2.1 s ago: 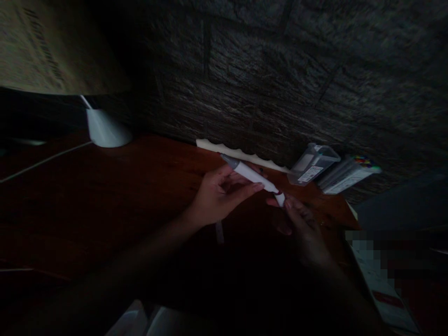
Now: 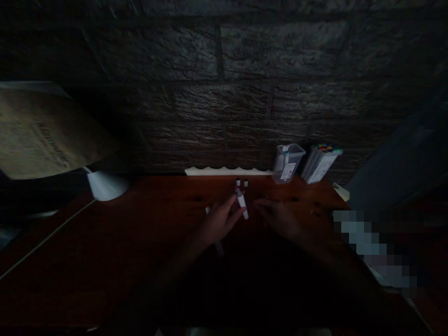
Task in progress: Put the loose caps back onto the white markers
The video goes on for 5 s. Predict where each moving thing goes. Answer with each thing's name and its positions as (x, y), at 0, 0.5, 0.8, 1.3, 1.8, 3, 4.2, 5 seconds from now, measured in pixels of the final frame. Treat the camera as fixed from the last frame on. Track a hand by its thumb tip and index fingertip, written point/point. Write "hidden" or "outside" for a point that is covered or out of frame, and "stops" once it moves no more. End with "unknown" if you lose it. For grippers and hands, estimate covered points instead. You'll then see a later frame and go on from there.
white dual-tip marker: (242, 203) (242, 203) (245, 200) (244, 200) (250, 200) (280, 197) (251, 198) (282, 197)
left hand: (244, 210)/(247, 195) (243, 209)/(248, 201) (243, 207)/(248, 204) (243, 205)/(246, 210) (250, 209)/(250, 204) (239, 202)/(239, 199) (239, 200)/(240, 203) (213, 184)/(219, 205)

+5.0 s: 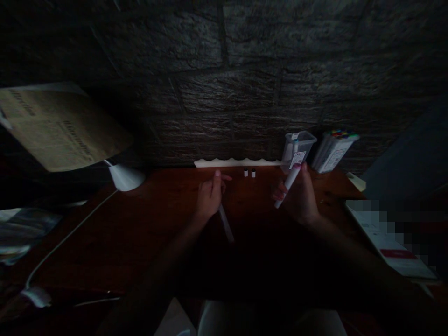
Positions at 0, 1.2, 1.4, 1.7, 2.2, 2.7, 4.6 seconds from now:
white dual-tip marker: (288, 185) (298, 178) (342, 115) (297, 147) hidden hidden hidden
white dual-tip marker: (225, 222) (225, 222) (225, 222) (225, 222) (225, 222) (274, 169) (238, 194)
left hand: (219, 173)/(226, 194) (224, 176)/(231, 184) (223, 176)/(231, 183) (220, 174)/(229, 179) (206, 167)/(219, 172) (195, 165)/(210, 171) (230, 177)/(235, 181)
right hand: (300, 162)/(287, 180) (316, 147)/(304, 160) (358, 95)/(341, 109) (301, 124)/(303, 120) (239, 207)/(243, 193) (293, 166)/(293, 160) (250, 173)/(253, 171)

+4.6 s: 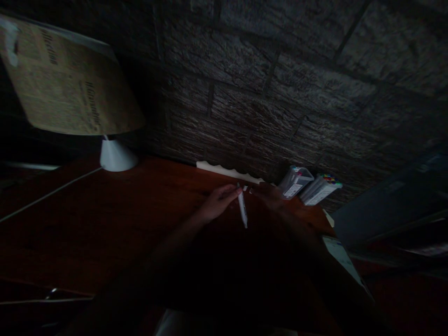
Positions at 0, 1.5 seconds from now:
white dual-tip marker: (243, 208) (248, 218)
white marker cap: (251, 190) (258, 204)
left hand: (242, 191)/(243, 195) (259, 210)/(258, 206)
right hand: (253, 189)/(255, 189) (278, 206)/(272, 193)

